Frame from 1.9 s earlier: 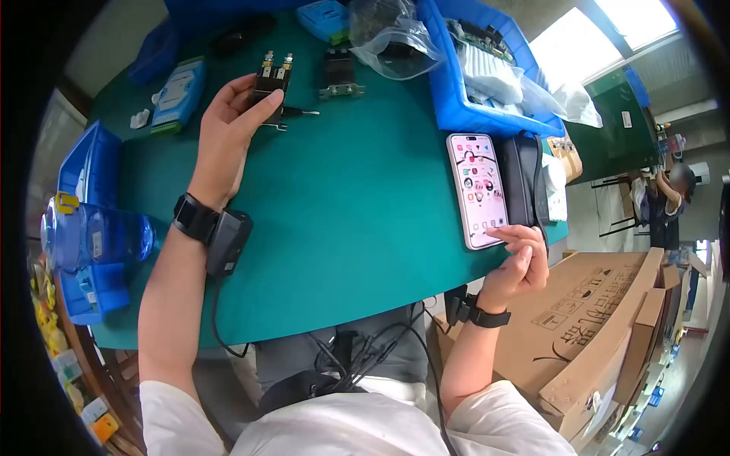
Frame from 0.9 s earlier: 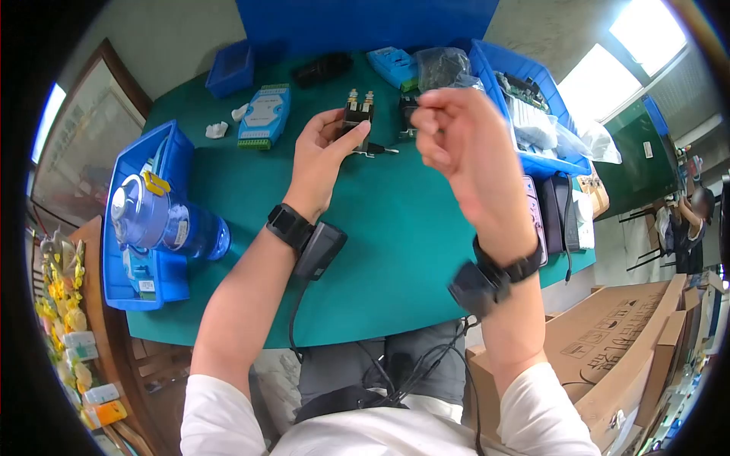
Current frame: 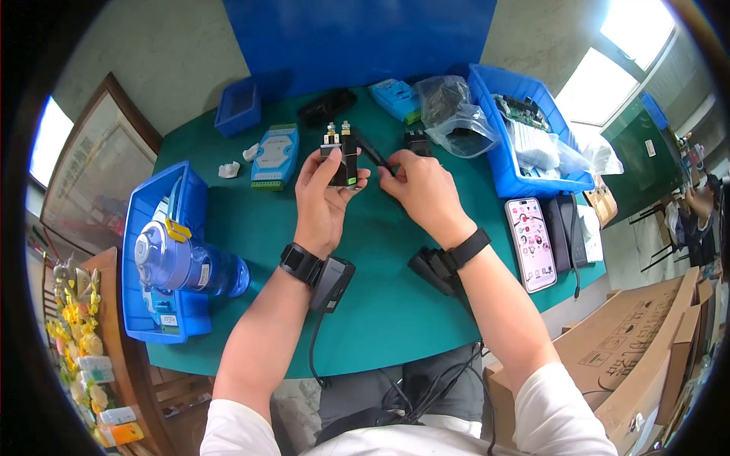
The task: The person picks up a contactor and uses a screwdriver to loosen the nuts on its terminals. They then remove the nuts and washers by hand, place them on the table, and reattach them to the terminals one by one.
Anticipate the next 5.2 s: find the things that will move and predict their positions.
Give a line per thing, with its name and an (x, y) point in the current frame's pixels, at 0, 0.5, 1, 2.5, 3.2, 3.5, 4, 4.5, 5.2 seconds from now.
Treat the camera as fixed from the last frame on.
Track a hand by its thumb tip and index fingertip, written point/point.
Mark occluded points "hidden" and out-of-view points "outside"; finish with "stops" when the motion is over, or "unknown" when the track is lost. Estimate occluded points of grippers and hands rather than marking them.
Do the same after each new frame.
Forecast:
black contactor with brass terminals: (339, 158) (362, 165) (367, 167) (380, 179) (371, 178) (367, 174) stops
black screwdriver: (375, 156) (436, 139) (440, 159) (432, 176) (421, 176) (419, 177) (419, 177) (429, 167) (426, 168)
left hand: (332, 152)/(342, 146) (366, 164)/(358, 149) (378, 172)/(368, 147) (395, 189)/(385, 158) (393, 191)/(372, 157) (386, 185)/(369, 159) (388, 184)/(371, 156) (383, 178)/(372, 153) (382, 174)/(373, 153)
right hand: (385, 172)/(395, 171) (414, 134)/(411, 136) (412, 135)/(400, 133) (403, 159)/(408, 171) (397, 152)/(400, 169) (393, 153)/(397, 170) (391, 153)/(400, 170) (395, 146)/(384, 146) (393, 151)/(381, 146)

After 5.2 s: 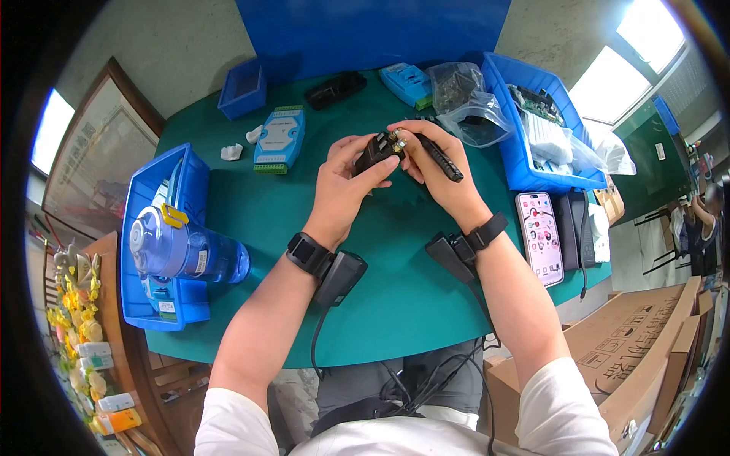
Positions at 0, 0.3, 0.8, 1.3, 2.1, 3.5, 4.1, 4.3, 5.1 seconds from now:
black contactor with brass terminals: (378, 154) (368, 148) (370, 151) (369, 155) (372, 155) (388, 168) (388, 160) stops
black screwdriver: (437, 156) (435, 156) (437, 158) (437, 159) (430, 164) (447, 162) (455, 155) (455, 160) (454, 148)
left hand: (391, 160)/(382, 138) (382, 158)/(370, 131) (387, 158)/(374, 135) (386, 154)/(381, 141) (393, 162)/(377, 136) (381, 148)/(377, 146) (403, 172)/(389, 141) (398, 166)/(387, 142) (407, 181)/(387, 136)
right hand: (403, 136)/(390, 131) (396, 139)/(399, 139) (398, 140)/(395, 146) (398, 137)/(388, 141) (401, 136)/(412, 139) (407, 138)/(407, 155) (418, 128)/(419, 148) (415, 129)/(416, 151) (422, 128)/(417, 155)

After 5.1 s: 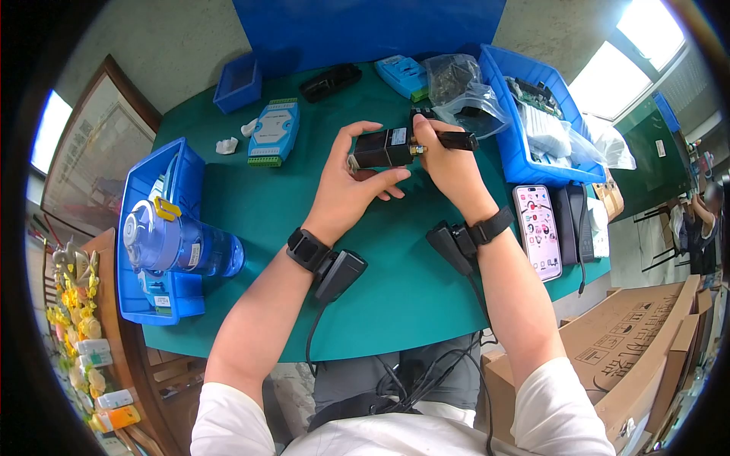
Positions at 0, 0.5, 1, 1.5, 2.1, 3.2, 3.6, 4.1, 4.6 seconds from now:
black contactor with brass terminals: (383, 148) (383, 152) (382, 149) (388, 150) (390, 153) (320, 116) (329, 117) (330, 119) (345, 123)
black screwdriver: (449, 139) (449, 140) (447, 147) (450, 146) (454, 147) (384, 135) (386, 172) (378, 177) (390, 177)
left hand: (401, 173)/(381, 127) (400, 170)/(391, 140) (398, 163)/(386, 140) (400, 163)/(391, 144) (385, 147)/(390, 164) (297, 120)/(340, 112) (305, 119)/(347, 117) (303, 119)/(350, 118) (318, 119)/(365, 125)
right hand: (416, 118)/(412, 147) (416, 114)/(416, 138) (417, 116)/(419, 138) (423, 114)/(425, 138) (421, 116)/(426, 141) (393, 142)/(388, 93) (378, 171)/(359, 155) (375, 178)/(355, 164) (381, 165)/(364, 141)

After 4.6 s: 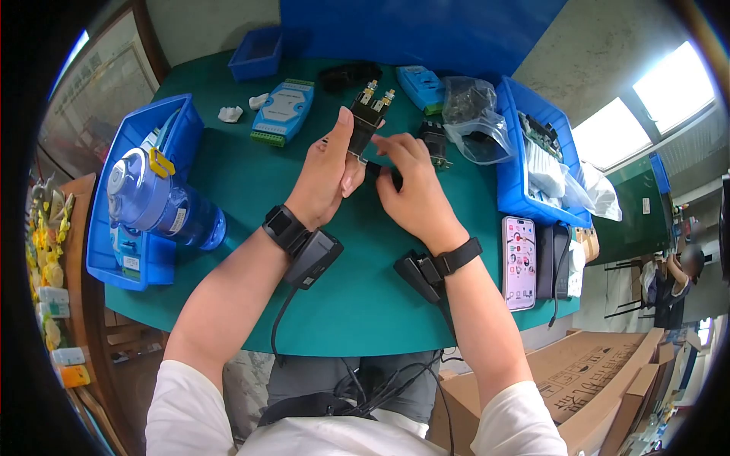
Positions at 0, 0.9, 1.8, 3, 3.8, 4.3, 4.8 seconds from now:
black contactor with brass terminals: (364, 120) (400, 163) (399, 145) (371, 128) (382, 138) (386, 140) (390, 155)
left hand: (340, 108)/(380, 126) (392, 143)/(401, 177) (399, 156)/(392, 132) (383, 139)/(366, 131) (390, 149)/(379, 147) (389, 152)/(380, 144) (389, 147)/(399, 148)
right hand: (387, 169)/(376, 141) (432, 141)/(432, 175) (435, 136)/(428, 159) (423, 127)/(415, 128) (422, 131)/(412, 127) (423, 131)/(413, 126) (422, 131)/(407, 126)

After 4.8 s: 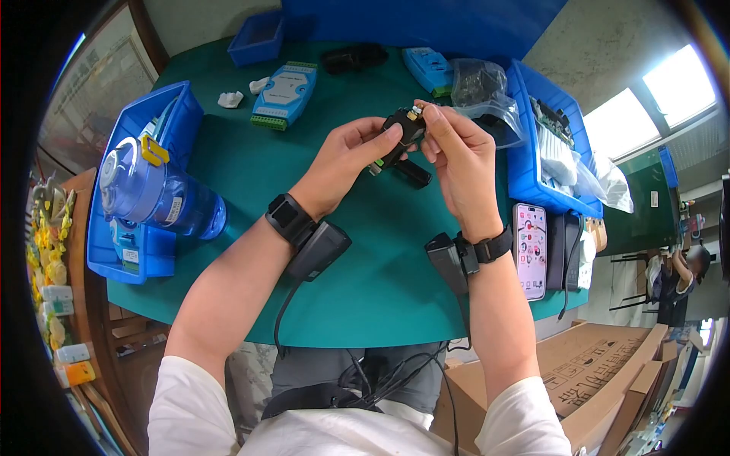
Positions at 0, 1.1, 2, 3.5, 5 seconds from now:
black contactor with brass terminals: (397, 137) (361, 118) (367, 123) (382, 137) (386, 143)
black screwdriver: (406, 169) (404, 158) (456, 126) (450, 154) (464, 151)
left hand: (396, 128)/(407, 130) (341, 98)/(383, 97) (363, 102)/(382, 106) (405, 141)/(388, 127) (411, 154)/(386, 137)
right hand: (432, 112)/(415, 106) (397, 162)/(401, 149) (475, 117)/(457, 86) (415, 126)/(433, 136) (425, 130)/(441, 140)

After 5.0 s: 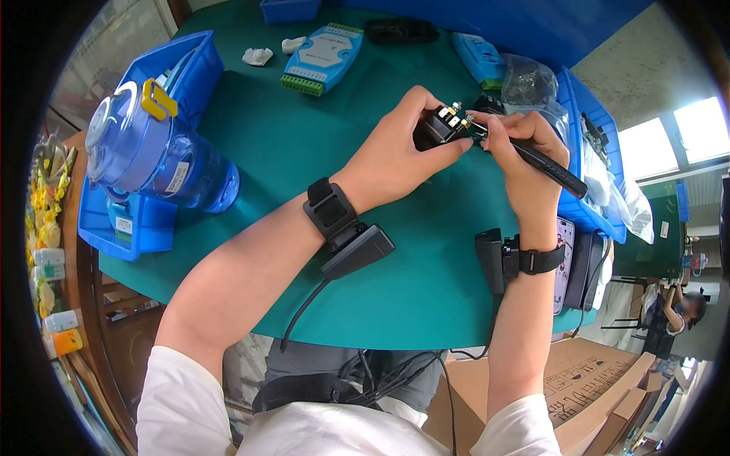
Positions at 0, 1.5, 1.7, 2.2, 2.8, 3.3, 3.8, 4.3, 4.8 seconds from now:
black contactor with brass terminals: (440, 129) (436, 127) (436, 127) (429, 143) (419, 137) (419, 140) (420, 149) (426, 140) (440, 129)
black screwdriver: (536, 158) (532, 165) (515, 173) (512, 177) (508, 156) (508, 152) (519, 156) (529, 151) (512, 132)
left hand: (467, 147)/(440, 122) (459, 133)/(440, 123) (453, 117)/(442, 114) (439, 109)/(439, 114) (422, 94)/(439, 114) (424, 95)/(440, 118) (431, 105)/(444, 134) (433, 100)/(444, 109) (462, 154)/(459, 113)
right hand: (487, 124)/(502, 138) (482, 125)/(497, 137) (468, 129)/(490, 140) (463, 133)/(488, 141) (461, 123)/(472, 122) (468, 119)/(472, 122) (473, 130)/(482, 135) (528, 108)/(495, 126) (466, 122)/(478, 134)

